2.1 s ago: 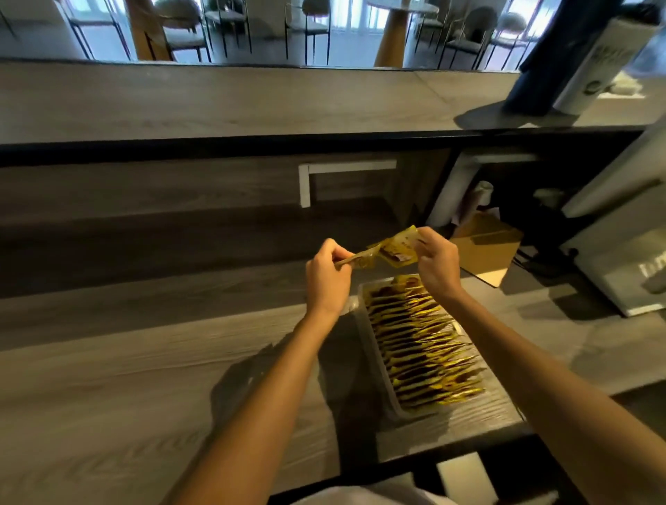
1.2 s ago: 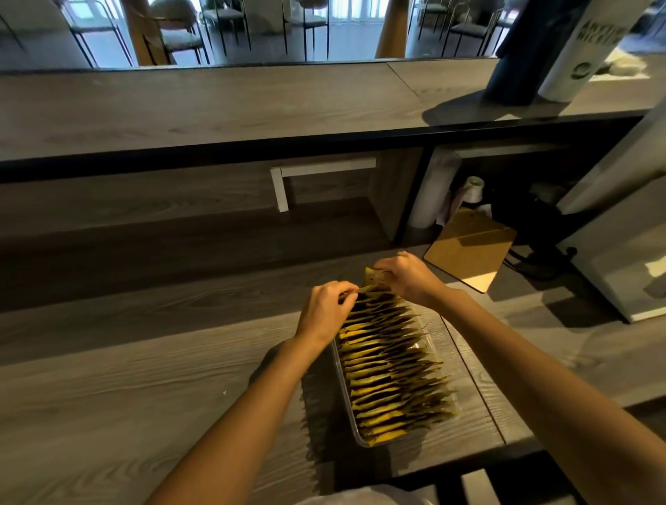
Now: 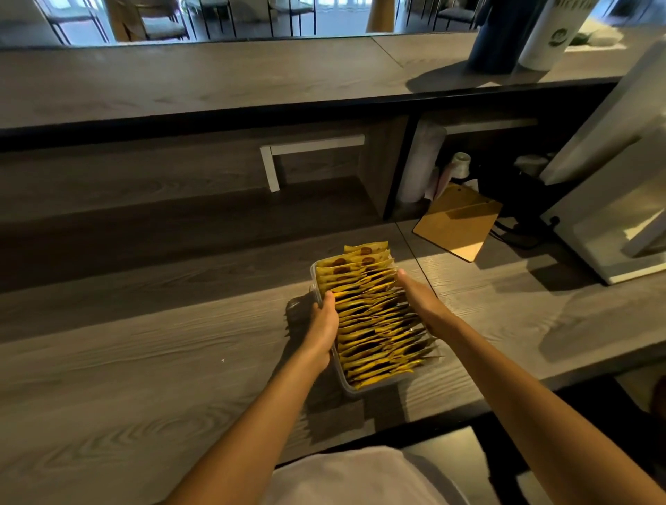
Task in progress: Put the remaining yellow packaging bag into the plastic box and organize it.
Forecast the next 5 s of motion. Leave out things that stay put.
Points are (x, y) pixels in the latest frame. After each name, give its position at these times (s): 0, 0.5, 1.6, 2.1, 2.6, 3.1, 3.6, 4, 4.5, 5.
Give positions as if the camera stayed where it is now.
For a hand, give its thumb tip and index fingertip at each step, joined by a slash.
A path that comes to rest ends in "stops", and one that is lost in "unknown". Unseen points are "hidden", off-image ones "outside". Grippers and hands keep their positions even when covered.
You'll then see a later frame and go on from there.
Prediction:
clear plastic box of yellow packets: (369, 319) (331, 277) stops
left hand: (330, 292)/(330, 299) (292, 244)/(310, 256) (326, 285)/(320, 251) (327, 304)/(323, 283) (330, 318)/(331, 313) (328, 295)/(324, 274) (328, 293)/(332, 275) (337, 314)/(330, 280) (311, 262)/(312, 247) (319, 278)/(318, 258)
right hand: (398, 267)/(379, 275) (356, 236)/(343, 254) (347, 270)/(341, 244) (357, 300)/(350, 278) (353, 305)/(344, 297) (353, 281)/(348, 269) (355, 282)/(345, 279) (350, 297)/(347, 273) (351, 256)/(347, 239) (352, 264)/(344, 257)

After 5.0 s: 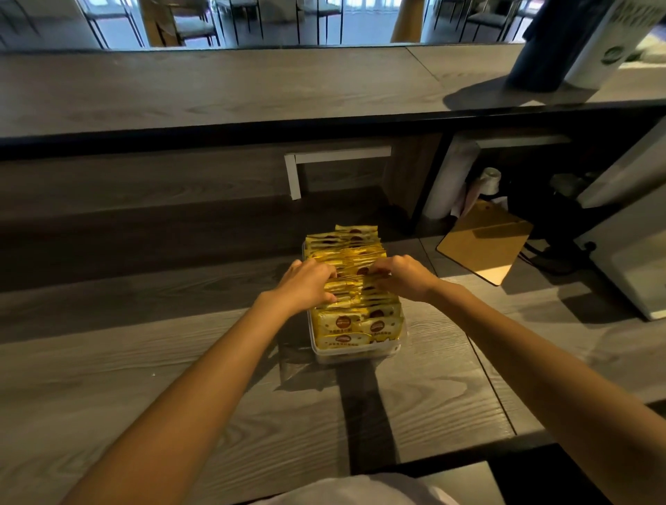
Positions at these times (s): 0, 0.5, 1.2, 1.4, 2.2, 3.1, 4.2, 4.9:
left hand: (339, 296)/(338, 274) (339, 297)/(343, 277) (333, 277)/(333, 249) (336, 281)/(337, 263) (322, 251)/(325, 225) (318, 245)/(323, 221) (346, 314)/(333, 284) (321, 315)/(300, 304)
right hand: (374, 283)/(365, 274) (368, 284)/(358, 277) (369, 265)/(365, 254) (366, 269)/(357, 260) (369, 242)/(361, 222) (371, 243)/(367, 216) (368, 300)/(372, 274) (388, 324)/(394, 292)

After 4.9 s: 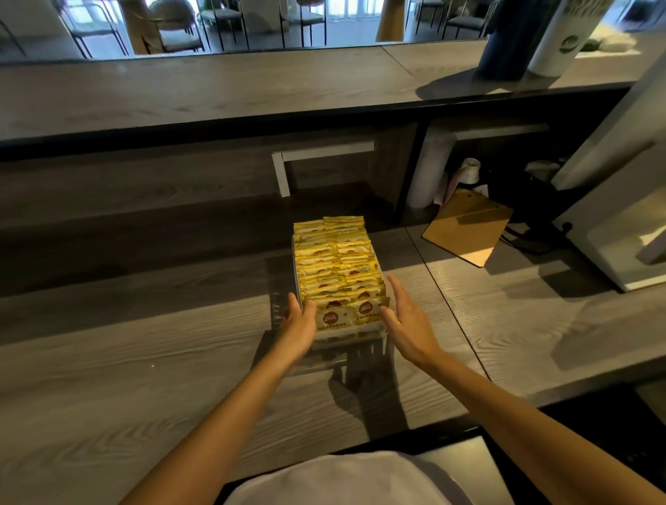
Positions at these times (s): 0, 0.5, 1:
clear plastic box of yellow packets: (337, 279) (342, 266) (350, 242)
left hand: (311, 297)/(292, 291) (314, 286)/(318, 287) (325, 258)/(329, 263)
right hand: (375, 301)/(379, 272) (389, 292)/(388, 271) (394, 263)/(397, 245)

